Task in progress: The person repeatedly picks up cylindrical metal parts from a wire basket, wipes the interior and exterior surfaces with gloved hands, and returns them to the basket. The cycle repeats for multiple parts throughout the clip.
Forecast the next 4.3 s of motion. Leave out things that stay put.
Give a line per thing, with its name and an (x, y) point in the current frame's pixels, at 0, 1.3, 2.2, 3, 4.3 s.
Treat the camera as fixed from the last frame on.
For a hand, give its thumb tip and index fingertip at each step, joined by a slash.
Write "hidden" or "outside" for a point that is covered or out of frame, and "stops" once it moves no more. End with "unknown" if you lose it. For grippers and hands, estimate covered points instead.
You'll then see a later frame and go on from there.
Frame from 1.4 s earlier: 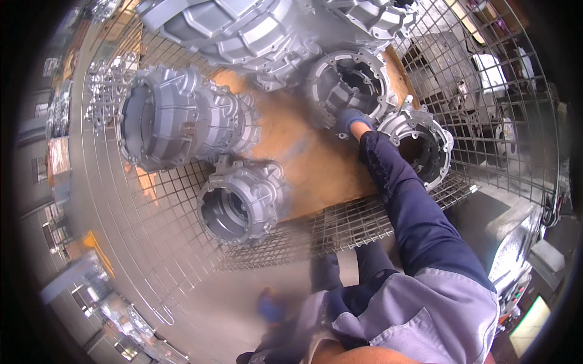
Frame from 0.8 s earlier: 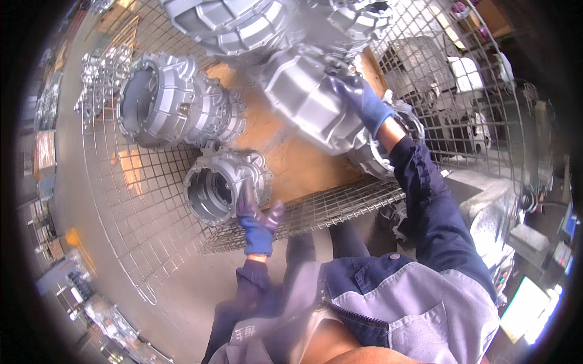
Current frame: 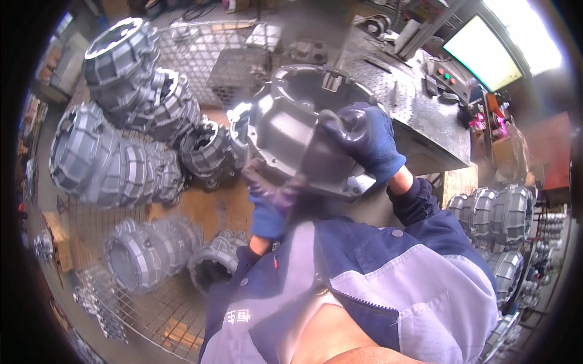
ribbed cylindrical metal housing: (310, 132) (376, 85) (369, 87) (366, 90) (375, 86)
left hand: (297, 186)/(264, 160) (374, 100)/(374, 78) (362, 102)/(360, 88) (367, 104)/(361, 92) (359, 106)/(356, 94)
right hand: (323, 120)/(337, 127) (396, 126)/(396, 132) (384, 132)/(382, 135) (371, 143)/(370, 137) (422, 98)/(425, 98)

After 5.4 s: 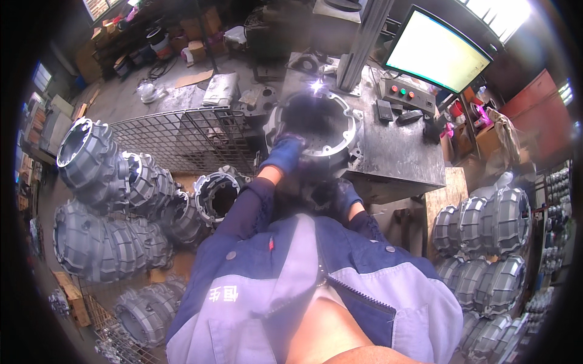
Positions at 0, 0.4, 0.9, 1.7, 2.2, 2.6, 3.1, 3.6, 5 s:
ribbed cylindrical metal housing: (314, 135) (314, 134) (314, 135) (316, 132) (317, 131) (316, 131) (312, 132) (228, 247) (130, 340)
left hand: (300, 156)/(301, 149) (302, 157)/(300, 148) (307, 158)/(302, 148) (337, 165)/(330, 144) (333, 163)/(327, 153) (333, 162)/(328, 153) (352, 154)/(339, 150) (242, 224)/(236, 226) (150, 361)/(151, 351)
right hand: (323, 200)/(324, 190) (327, 194)/(326, 186) (331, 186)/(326, 184) (328, 193)/(320, 184) (328, 198)/(320, 193) (329, 197)/(321, 189) (336, 188)/(326, 176) (281, 249)/(259, 236) (126, 309)/(125, 305)

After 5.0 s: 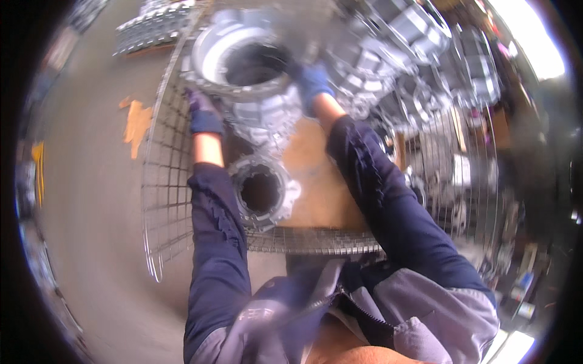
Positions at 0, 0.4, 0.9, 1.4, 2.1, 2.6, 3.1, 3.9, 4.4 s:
ribbed cylindrical metal housing: (246, 66) (288, 65) stops
ribbed cylindrical metal housing: (401, 168) (401, 168) (396, 201) (412, 203) (450, 266) (451, 287) (446, 282) stops
left hand: (188, 87)/(202, 87) (284, 217)/(282, 210) (269, 280)/(265, 276) (320, 242)/(321, 238) (415, 272)/(413, 268) (433, 287)/(431, 280) (434, 284)/(432, 275) (444, 293)/(448, 290) (442, 291)/(446, 287)
right hand: (295, 69)/(296, 65) (342, 213)/(344, 209) (392, 182)/(387, 181) (434, 199)/(428, 195) (488, 287)/(484, 278) (478, 283)/(489, 276) (479, 268)/(473, 265) (420, 300)/(418, 294) (403, 295)/(414, 294)

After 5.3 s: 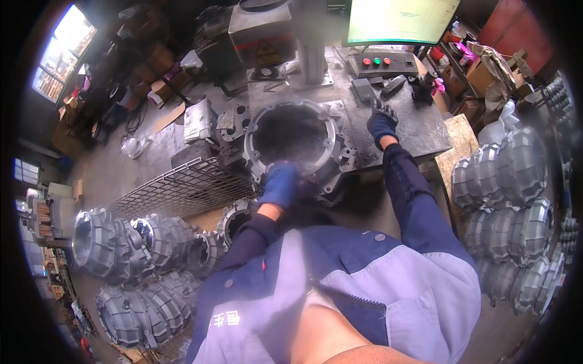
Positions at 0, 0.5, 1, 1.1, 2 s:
right hand: (374, 114)/(375, 102) (370, 104)/(371, 95) (343, 177)/(346, 177) (334, 193)/(331, 190) (329, 203)/(326, 192)

